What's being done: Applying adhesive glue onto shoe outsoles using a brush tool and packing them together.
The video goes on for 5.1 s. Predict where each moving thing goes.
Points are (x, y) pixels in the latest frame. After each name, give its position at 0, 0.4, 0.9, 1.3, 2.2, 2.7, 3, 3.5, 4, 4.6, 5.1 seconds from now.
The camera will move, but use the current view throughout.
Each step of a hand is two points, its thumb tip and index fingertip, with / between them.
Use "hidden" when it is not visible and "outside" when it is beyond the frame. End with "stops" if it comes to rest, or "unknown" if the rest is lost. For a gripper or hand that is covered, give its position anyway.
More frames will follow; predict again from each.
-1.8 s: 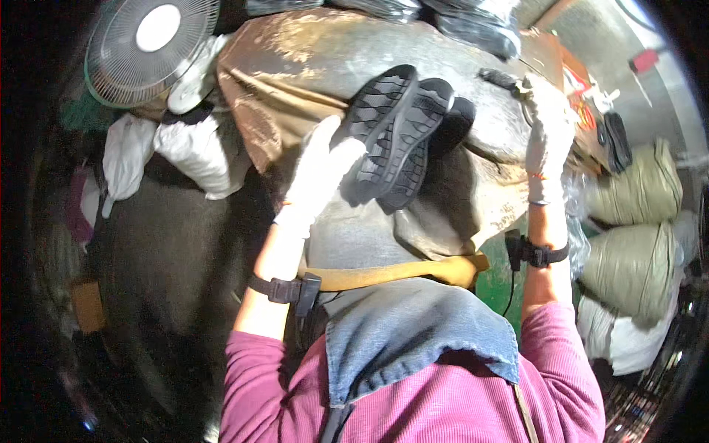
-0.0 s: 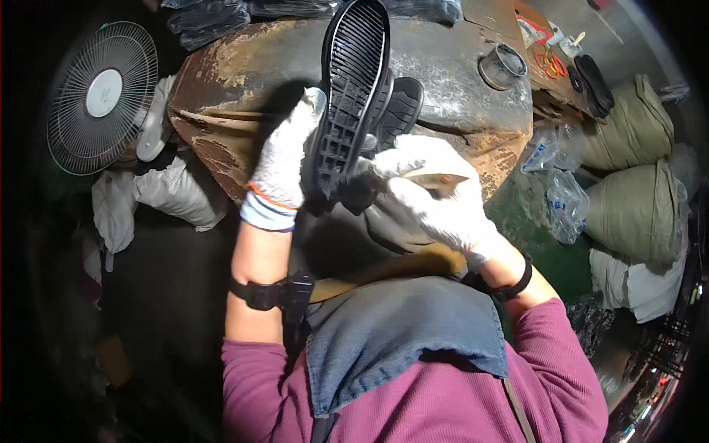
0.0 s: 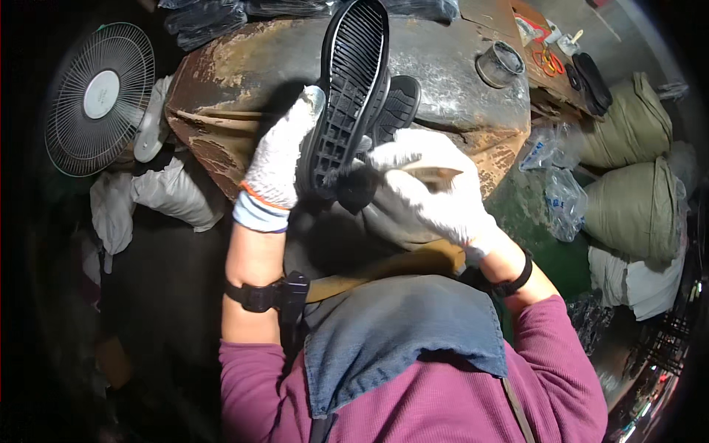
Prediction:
glue brush with wooden handle: (401, 174) (440, 82) (417, 54) (383, 98) (359, 162) (381, 72) (413, 52) (538, 48) (528, 62) (543, 67) (456, 32)
black rubber outsole: (348, 97) (357, 129) (361, 147) (357, 149) (320, 114) (241, 258) hidden hidden hidden hidden hidden
black rubber outsole: hidden (329, 109) (329, 109) (329, 109) (329, 109) (329, 109) (329, 109) (329, 109) (276, 113) (326, 134) (321, 108)
left hand: (308, 96)/(352, 99) (320, 123)/(359, 126) (315, 130)/(380, 136) (312, 140)/(370, 134) (305, 141)/(313, 131) (222, 272)/(248, 255) (159, 373)/(148, 339) (357, 166)/(314, 119) (259, 129)/(262, 102) (334, 177)/(305, 130) (268, 122)/(337, 103)
right hand: (396, 173)/(391, 158) (434, 84)/(430, 71) (408, 57)/(404, 46) (379, 109)/(373, 97) (353, 172)/(346, 155) (377, 72)/(369, 60) (428, 48)/(417, 35) (533, 52)/(534, 37) (529, 61)/(526, 52) (556, 74)/(551, 65) (461, 43)/(454, 35)

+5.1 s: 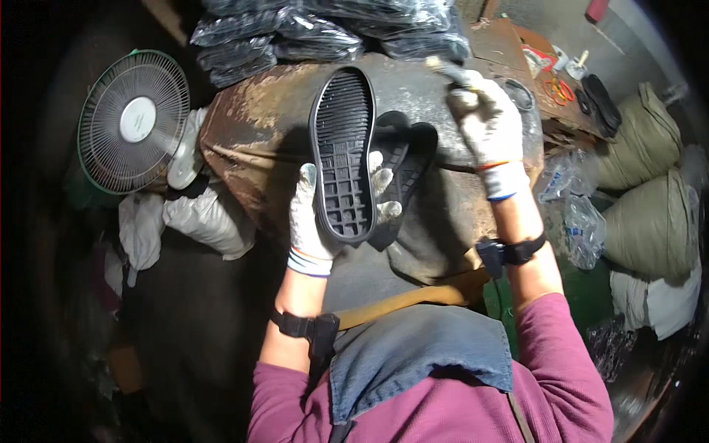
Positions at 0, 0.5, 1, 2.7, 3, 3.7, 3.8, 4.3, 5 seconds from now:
glue brush with wooden handle: (460, 78) (422, 130) (408, 220) (403, 127) (373, 225) (385, 194) (412, 170) (415, 129) (527, 89)
black rubber outsole: (345, 155) (381, 185) (371, 154) (371, 190) (354, 171) (363, 174) (372, 199) (184, 375) hidden
black rubber outsole: (388, 144) (388, 144) (388, 144) (388, 144) (388, 144) (388, 144) (388, 144) (388, 144) (365, 164)
left hand: (299, 169)/(358, 152) (337, 180)/(392, 177) (329, 157)/(366, 153) (332, 183)/(383, 174) (310, 189)/(354, 171) (359, 213)/(362, 194) (362, 241)/(352, 216) (188, 391)/(179, 355) (371, 215)/(346, 164)
right hand: (465, 88)/(458, 81) (414, 130)/(404, 118) (409, 229)/(401, 214) (397, 137)/(390, 127) (363, 239)/(351, 223) (375, 210)/(372, 194) (404, 181)/(399, 168) (421, 124)/(411, 114) (528, 87)/(528, 80)

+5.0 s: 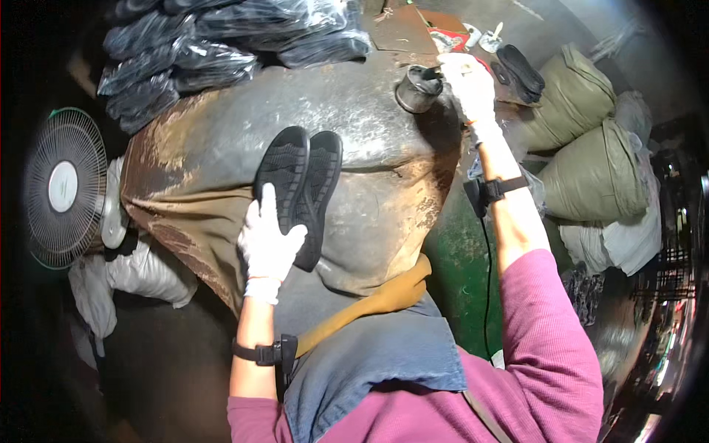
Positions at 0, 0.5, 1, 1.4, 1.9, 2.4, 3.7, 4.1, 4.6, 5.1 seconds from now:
glue brush with wooden handle: (445, 71) (448, 58) (338, 103) (328, 219) (368, 127) (330, 110) (299, 271) (297, 207) (274, 146) (327, 104)
black rubber outsole: (281, 183) (245, 166) (304, 201) (288, 156) (300, 172) (310, 202) (261, 173) (296, 173) (199, 342) hidden
left hand: (299, 233)/(264, 186) (198, 185)/(258, 150) (256, 197)/(315, 195) (240, 179)/(287, 163) (267, 192)/(285, 168) (266, 200)/(319, 198) (224, 208)/(265, 186) (263, 237)/(260, 219) (186, 393)/(189, 359) (218, 237)/(213, 211)
right hand: (447, 69)/(446, 62) (452, 70)/(450, 61) (346, 101)/(335, 91) (323, 221)/(313, 205) (362, 129)/(358, 118) (323, 118)/(315, 105) (306, 276)/(285, 266) (285, 219)/(277, 208) (280, 145)/(271, 132) (356, 113)/(357, 93)

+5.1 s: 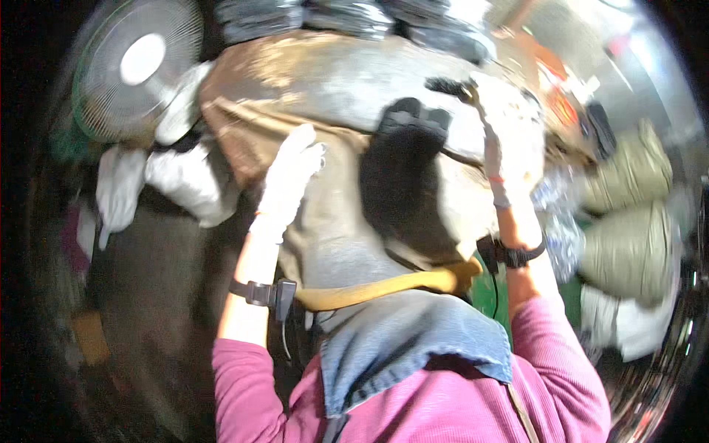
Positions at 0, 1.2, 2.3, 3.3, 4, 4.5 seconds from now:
glue brush with wooden handle: (465, 91) (555, 115) (440, 128) (487, 115) (428, 112) (397, 216)
black rubber outsole: (393, 150) (411, 163) (411, 145) (416, 165) (395, 164) (359, 133)
left hand: (309, 161)/(314, 135) (362, 140)/(399, 115) (364, 133)/(418, 136) (368, 148)/(413, 164) (361, 142)/(418, 148) (320, 128)/(377, 124)
right hand: (488, 110)/(493, 94) (560, 117)/(555, 108) (440, 135)/(435, 120) (479, 117)/(477, 107) (428, 116)/(425, 103) (400, 221)/(391, 208)

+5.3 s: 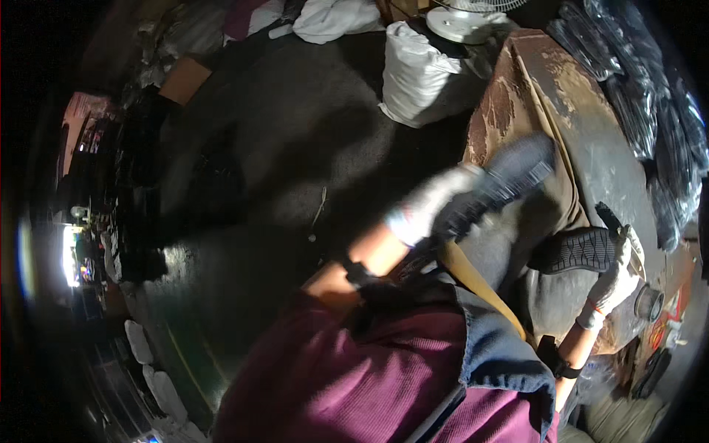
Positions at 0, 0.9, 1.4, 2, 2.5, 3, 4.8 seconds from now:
glue brush with wooden handle: (622, 235) (664, 320) (659, 316) (661, 271) (610, 294) (648, 290) (581, 273)
black rubber outsole: (576, 250) (582, 238) (569, 223) (594, 252) (614, 233) (602, 246) (593, 197)
left hand: (470, 170)/(493, 185) (578, 285)/(602, 240) (573, 243)/(578, 224) (611, 226)/(614, 263) (624, 228)/(622, 249) (623, 244)/(621, 247) (592, 185)/(606, 218)
right hand: (632, 242)/(634, 232) (662, 323)/(670, 318) (660, 320)/(663, 316) (661, 280)/(666, 269) (609, 295)/(624, 280) (646, 284)/(650, 281) (572, 285)/(584, 271)

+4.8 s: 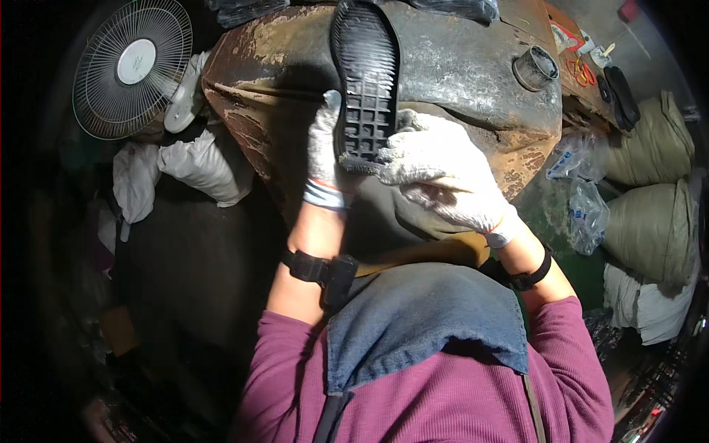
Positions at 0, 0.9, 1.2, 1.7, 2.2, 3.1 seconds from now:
glue brush with wooden handle: (393, 172) (403, 86) (396, 62) (543, 49) (540, 47) hidden
black rubber outsole: (366, 89) (327, 205) (165, 385) hidden hidden hidden
left hand: (328, 97)/(381, 92) (308, 203)/(338, 206) (176, 382)/(152, 345) (258, 108)/(290, 84) outside unknown
right hand: (404, 188)/(390, 170) (403, 85)/(398, 73) (407, 57)/(396, 44) (541, 58)/(539, 41) (548, 60)/(546, 57) unknown

